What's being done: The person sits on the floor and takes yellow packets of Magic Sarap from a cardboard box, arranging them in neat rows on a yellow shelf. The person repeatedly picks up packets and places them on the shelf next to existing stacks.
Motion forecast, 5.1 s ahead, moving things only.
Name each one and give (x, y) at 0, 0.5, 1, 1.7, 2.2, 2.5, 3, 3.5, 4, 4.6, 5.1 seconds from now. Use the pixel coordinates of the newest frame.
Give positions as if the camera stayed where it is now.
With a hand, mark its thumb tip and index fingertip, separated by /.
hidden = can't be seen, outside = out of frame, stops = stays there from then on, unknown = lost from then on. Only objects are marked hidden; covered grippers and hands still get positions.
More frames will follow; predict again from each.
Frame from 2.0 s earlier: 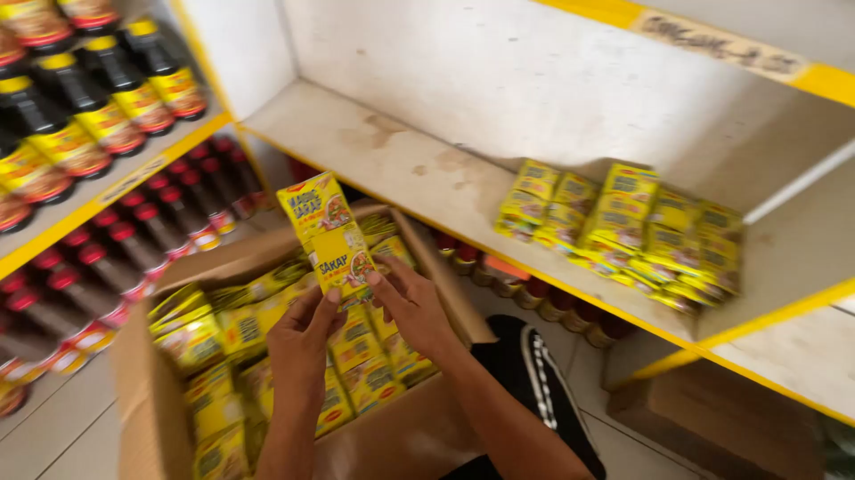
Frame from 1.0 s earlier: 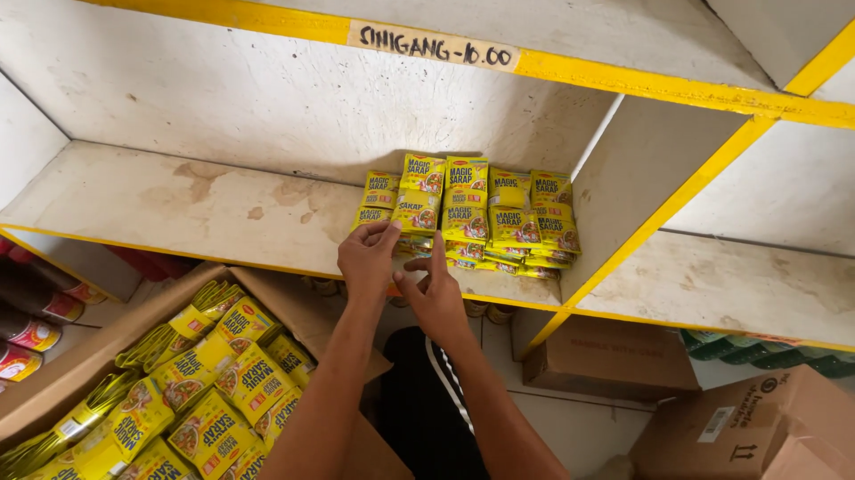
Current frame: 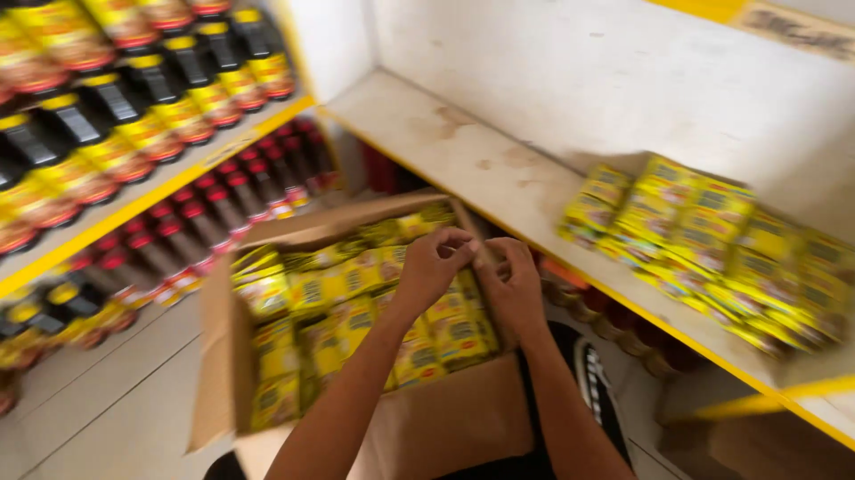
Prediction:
yellow Magic Sarap packet bundle: (334, 283) (315, 285) (309, 264) (298, 269) (310, 252) (402, 223) (606, 176) (625, 174) (619, 168) (590, 173) (590, 173)
left hand: (473, 246)/(469, 241) (283, 282)/(277, 284) (323, 292)/(326, 300) (312, 288)/(313, 278) (332, 290)/(336, 283) (405, 262)/(410, 251) (571, 193)/(577, 198) (577, 182)/(575, 190) (578, 177)/(580, 196) (315, 214)/(312, 210) (225, 258)/(223, 255)
right hand: (480, 261)/(490, 243) (347, 290)/(343, 251) (339, 276)/(340, 247) (343, 283)/(342, 265) (351, 276)/(352, 263) (435, 265)/(440, 250) (586, 236)/(613, 213) (574, 237)/(606, 210) (552, 247)/(577, 219) (393, 252)/(395, 236) (272, 282)/(261, 243)

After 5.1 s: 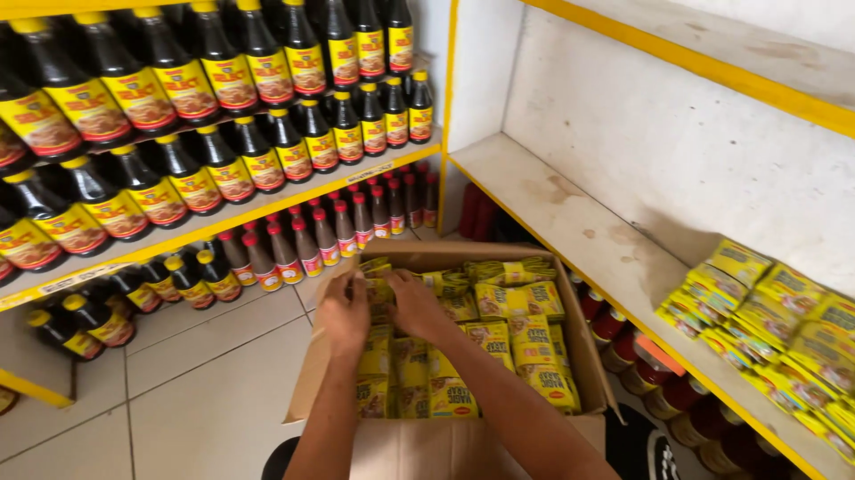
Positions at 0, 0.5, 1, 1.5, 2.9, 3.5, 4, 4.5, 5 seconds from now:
yellow Magic Sarap packet bundle: (374, 352) (374, 352) (373, 356) (379, 331) (369, 299) (416, 278) (479, 276) (650, 245) (663, 264)
left hand: (359, 276)/(355, 272) (344, 277)/(348, 274) (339, 277)/(350, 281) (338, 277)/(353, 277) (344, 279)/(358, 270) (381, 291)/(382, 273) (453, 295)/(456, 285) (648, 262)/(643, 255) (662, 277)/(637, 269)
right hand: (386, 307)/(385, 269) (383, 317)/(381, 270) (373, 368)/(378, 329) (378, 339)/(400, 321) (405, 278)/(405, 260) (457, 250)/(469, 233) (546, 260)/(556, 237) (645, 305)/(664, 279) (646, 322)/(667, 301)

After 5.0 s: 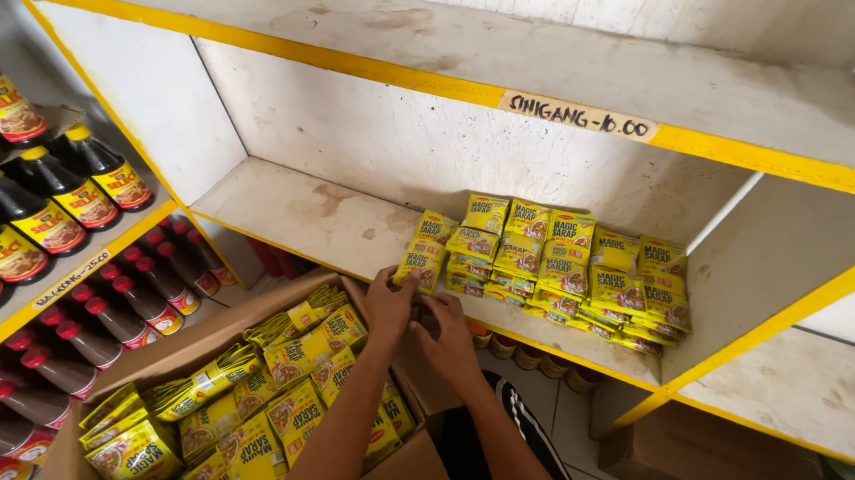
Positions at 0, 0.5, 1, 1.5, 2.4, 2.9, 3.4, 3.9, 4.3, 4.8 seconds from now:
yellow Magic Sarap packet bundle: (426, 249) (440, 239) (439, 241) (439, 241) (439, 241) (439, 241) (439, 241) (439, 241) (439, 241) hidden
yellow Magic Sarap packet bundle: (230, 407) (230, 407) (230, 407) (230, 407) (236, 424) (210, 369) (142, 415) (151, 400) (250, 320) (416, 234)
left hand: (417, 271)/(401, 268) (427, 260)/(413, 254) (396, 276)/(384, 264) (191, 409)/(188, 407) (174, 425)/(203, 438) (94, 456)/(142, 415) (104, 449)/(147, 418) (175, 457)/(166, 416) (249, 373)/(238, 335) (398, 251)/(408, 255)
right hand: (414, 326)/(423, 296) (421, 319)/(436, 284) (399, 323)/(400, 305) (246, 450)/(247, 418) outside/(218, 429) (252, 349)/(233, 354) (189, 440)/(200, 389) (200, 432)/(203, 421) (283, 371)/(290, 338) (400, 312)/(419, 275)

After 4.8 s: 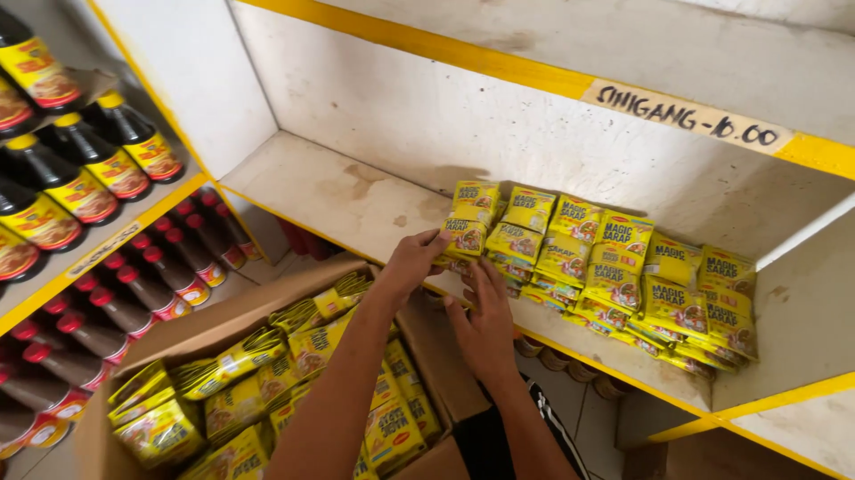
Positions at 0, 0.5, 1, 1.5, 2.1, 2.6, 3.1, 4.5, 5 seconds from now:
yellow Magic Sarap packet bundle: (469, 219) (481, 211) (489, 215) stops
yellow Magic Sarap packet bundle: hidden (389, 412) (389, 412) (360, 420) (313, 374) (310, 341) (401, 320) (760, 296) (760, 292)
left hand: (446, 235)/(455, 239) (457, 228)/(452, 221) (369, 308)/(370, 299) (320, 375)/(316, 366) (300, 379)/(303, 360) (312, 394)/(321, 359) (402, 361)/(414, 359) (740, 364)/(738, 328) (633, 370)/(633, 333)
right hand: (450, 298)/(471, 262) (456, 302)/(469, 270) (393, 363)/(392, 348) (354, 416)/(370, 363) (345, 352)/(341, 316) (331, 389)/(335, 356) (447, 331)/(435, 335) (718, 371)/(754, 349) (616, 356)/(631, 342)

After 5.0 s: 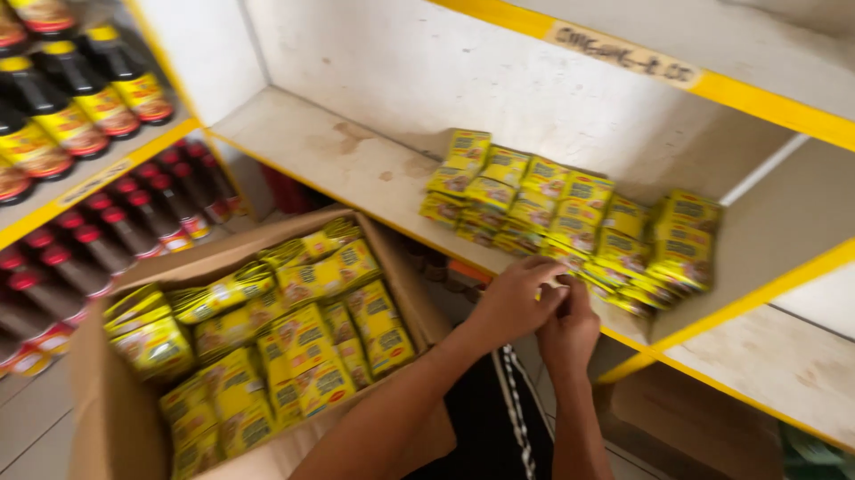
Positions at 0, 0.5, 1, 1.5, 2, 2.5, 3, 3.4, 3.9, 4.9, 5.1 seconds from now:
yellow Magic Sarap packet bundle: (315, 357) (315, 357) (293, 299) (314, 308) (322, 286) (317, 298) (313, 274) (402, 246) (621, 210) (633, 211) (633, 211)
left hand: (561, 293)/(564, 264) (268, 296)/(263, 305) (291, 325)/(278, 309) (311, 318)/(281, 313) (281, 297)/(230, 268) (291, 316)/(284, 290) (235, 284)/(258, 272) (399, 293)/(395, 259) (597, 251)/(589, 226) (522, 267)/(515, 250) (393, 267)/(389, 260)
right hand: (551, 287)/(565, 276) (306, 340)/(325, 336) (299, 329)/(317, 291) (311, 338)/(314, 304) (375, 269)/(375, 271) (361, 274)/(357, 268) (370, 272)/(363, 271) (442, 287)/(442, 284) (638, 265)/(639, 264) (556, 288)/(571, 268) (427, 296)/(430, 276)

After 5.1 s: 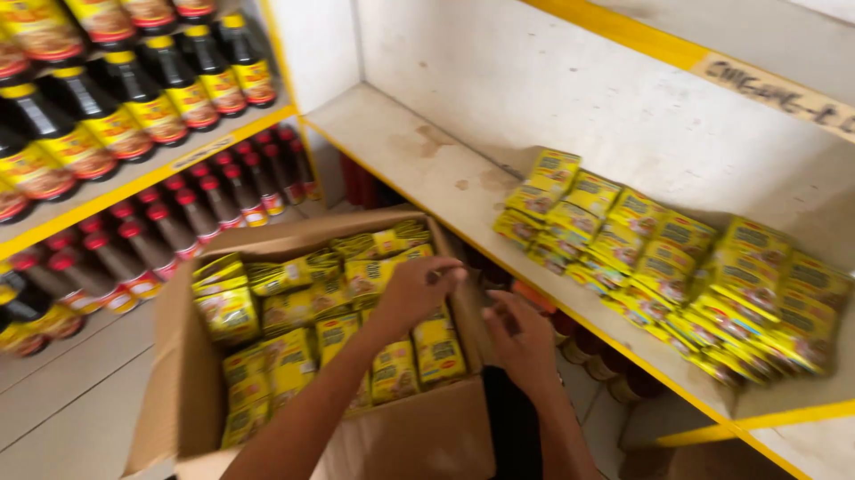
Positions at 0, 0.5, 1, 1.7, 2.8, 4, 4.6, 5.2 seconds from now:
yellow Magic Sarap packet bundle: (391, 360) (391, 360) (331, 359) (320, 288) (368, 253) (663, 240) (678, 241) (678, 241)
left hand: (461, 274)/(456, 265) (308, 269)/(308, 269) (305, 271)/(305, 270) (317, 297)/(322, 281) (359, 286)/(357, 249) (653, 253)/(636, 231) (586, 272)/(580, 252) (266, 266)/(263, 262)
right hand: (490, 310)/(496, 290) (346, 329)/(350, 320) (329, 360)/(335, 319) (340, 262)/(348, 237) (391, 298)/(402, 270) (625, 309)/(663, 292) (562, 312)/(588, 289) (307, 294)/(321, 281)

